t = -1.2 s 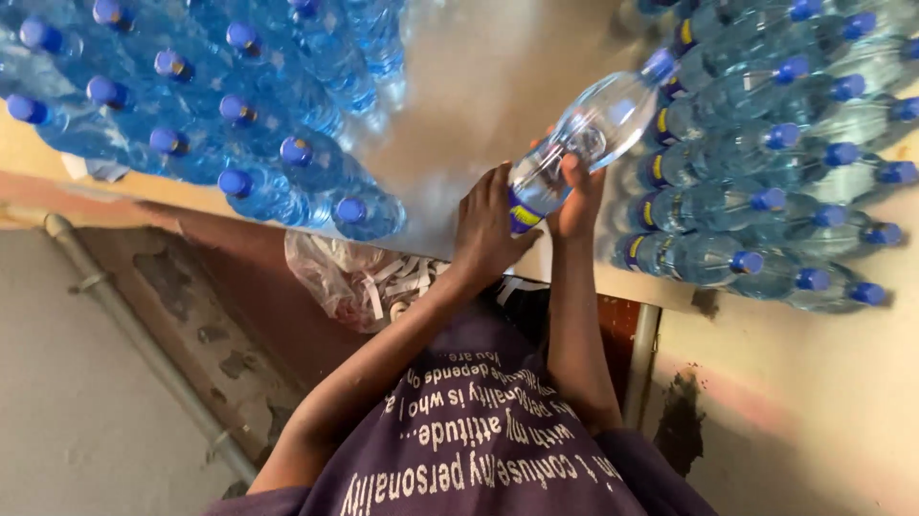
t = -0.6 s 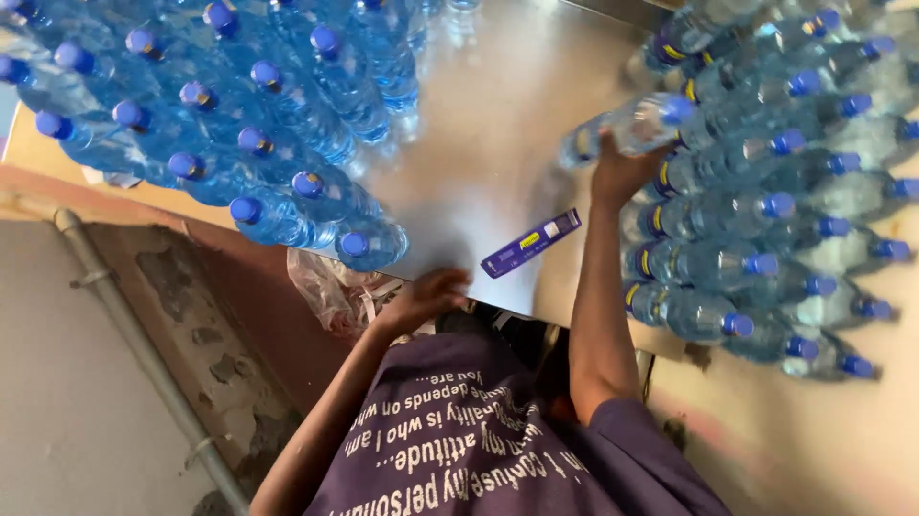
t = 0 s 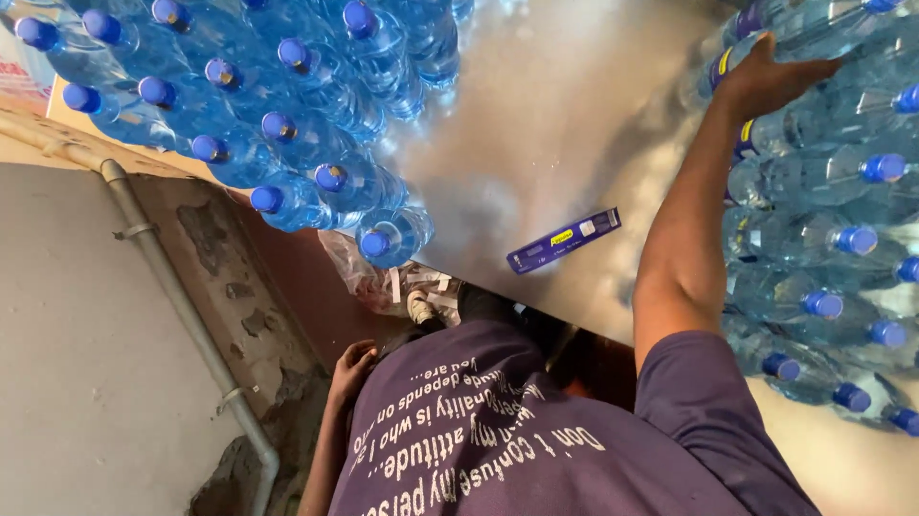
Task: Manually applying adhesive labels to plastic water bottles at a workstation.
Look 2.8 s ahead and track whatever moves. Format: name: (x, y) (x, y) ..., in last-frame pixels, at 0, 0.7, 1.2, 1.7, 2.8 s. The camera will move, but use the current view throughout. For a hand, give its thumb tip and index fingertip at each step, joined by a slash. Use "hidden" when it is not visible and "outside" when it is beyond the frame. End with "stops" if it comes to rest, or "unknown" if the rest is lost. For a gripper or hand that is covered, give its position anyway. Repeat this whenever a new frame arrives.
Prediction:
clear water bottle with blue cap and purple label: (783, 40) (777, 113) stops
purple adhesive label with white backing: (563, 241) (560, 256) (562, 261) (594, 241) (595, 471)
left hand: (377, 347)/(376, 339) (390, 316)/(384, 310) (402, 315)/(398, 305) (458, 334)/(460, 303) (608, 308)/(600, 272)
right hand: (773, 30)/(855, 54) (607, 218)/(620, 216) (623, 228)/(623, 230) (676, 239)/(667, 228) (624, 330)/(624, 316)

